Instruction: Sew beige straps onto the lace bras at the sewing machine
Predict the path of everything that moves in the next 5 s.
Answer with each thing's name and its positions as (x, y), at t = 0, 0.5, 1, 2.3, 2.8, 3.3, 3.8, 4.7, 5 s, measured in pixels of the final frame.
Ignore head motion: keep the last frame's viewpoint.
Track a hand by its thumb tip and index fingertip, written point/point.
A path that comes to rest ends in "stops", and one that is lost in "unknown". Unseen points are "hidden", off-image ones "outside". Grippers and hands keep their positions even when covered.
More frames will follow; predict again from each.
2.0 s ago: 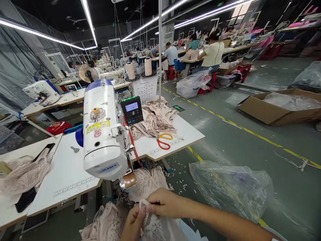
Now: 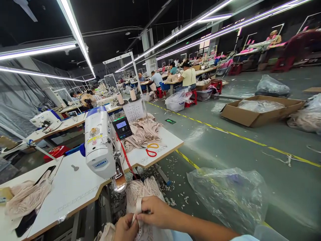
beige lace bra: (149, 232) (143, 216) (129, 205) (126, 197) (126, 197) (130, 196) (130, 193) (131, 188) (132, 187)
beige strap: (138, 208) (132, 195) (124, 185) hidden hidden hidden hidden hidden hidden
left hand: (140, 216)/(135, 230) (132, 207)/(132, 199) (121, 193)/(125, 188) (119, 184)/(126, 187) (119, 184)/(126, 186) (120, 187)/(124, 184) (118, 192)/(121, 187) (120, 193)/(117, 185) (130, 190)/(125, 180)
right hand: (137, 220)/(138, 222) (131, 188)/(130, 195) (123, 171)/(124, 172) unknown

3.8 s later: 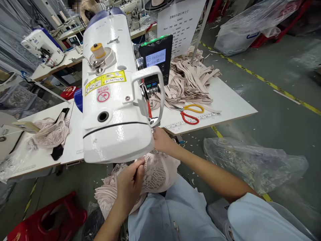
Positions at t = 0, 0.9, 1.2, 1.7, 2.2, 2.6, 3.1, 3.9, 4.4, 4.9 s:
beige lace bra: (158, 173) (161, 168) (161, 167) (163, 166) (163, 166) (156, 166) (152, 171) (158, 179) (160, 201) (156, 196)
beige strap: hidden hidden hidden hidden hidden hidden (142, 159) (147, 153) (147, 184) (93, 172)
left hand: (140, 167)/(144, 160) (143, 168)/(138, 158) (157, 168)/(151, 155) (155, 166)/(152, 153) (155, 166)/(152, 153) (134, 162)/(134, 155) (131, 162)/(137, 163) (131, 168)/(133, 166) (138, 173)/(146, 180) (55, 164)/(54, 167)

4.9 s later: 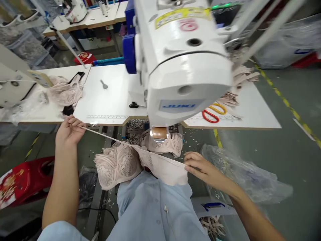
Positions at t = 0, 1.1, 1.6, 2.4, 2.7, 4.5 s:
beige lace bra: (160, 166) hidden hidden (154, 156) (154, 154) (140, 168)
right hand: (185, 166)/(183, 169) (173, 167)/(167, 162) unknown

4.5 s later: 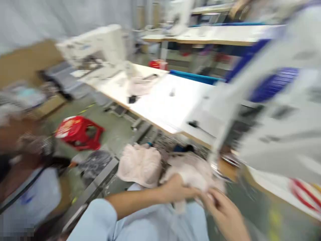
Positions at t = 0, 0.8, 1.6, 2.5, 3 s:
beige lace bra: (190, 182) (218, 181) (224, 185) (236, 184) (216, 157)
beige strap: hidden (239, 199) hidden (273, 189) (241, 168)
left hand: (205, 187)/(200, 187) (231, 194)/(227, 196) (249, 201)/(228, 196) (209, 168)/(210, 145) (210, 172)/(226, 169)
right hand: (194, 186)/(194, 188) (235, 200)/(240, 201) (238, 200)/(230, 197) (262, 191)/(250, 186) (256, 173)/(267, 180)

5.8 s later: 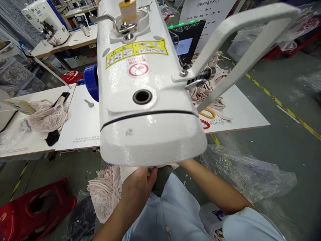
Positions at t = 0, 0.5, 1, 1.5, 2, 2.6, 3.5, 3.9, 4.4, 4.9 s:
red and yellow handled scissors: (204, 118) (204, 118) (204, 118) (204, 118) (204, 118) (204, 118) (204, 118) (196, 117) (173, 198) (167, 192)
beige lace bra: (133, 171) (140, 168) (134, 167) (149, 176) (179, 199) (158, 186) (146, 186) (143, 182) (147, 180) (147, 182)
beige strap: hidden hidden hidden (168, 167) (165, 180) (152, 179) (143, 187) (137, 178) (141, 188) (139, 190)
left hand: (153, 168)/(149, 155) (153, 168)/(150, 152) (149, 168)/(146, 151) (169, 192)/(156, 172) (163, 207)/(173, 191) (154, 179)/(154, 189) (146, 173)/(144, 181) (140, 175)/(142, 181) (142, 172)/(147, 181) (142, 175)/(143, 184)

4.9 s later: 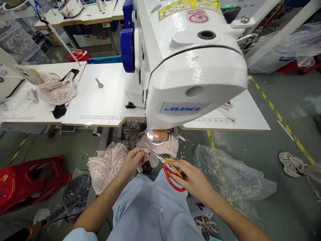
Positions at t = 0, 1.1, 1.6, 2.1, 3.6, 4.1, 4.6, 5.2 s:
red and yellow handled scissors: (168, 167) (179, 163) (206, 100) stops
beige lace bra: (149, 158) (149, 156) (162, 158) (175, 161) (145, 141) stops
right hand: (172, 173)/(167, 165) (180, 162)/(176, 155) (163, 157)/(158, 150) (182, 143)/(177, 149) unknown

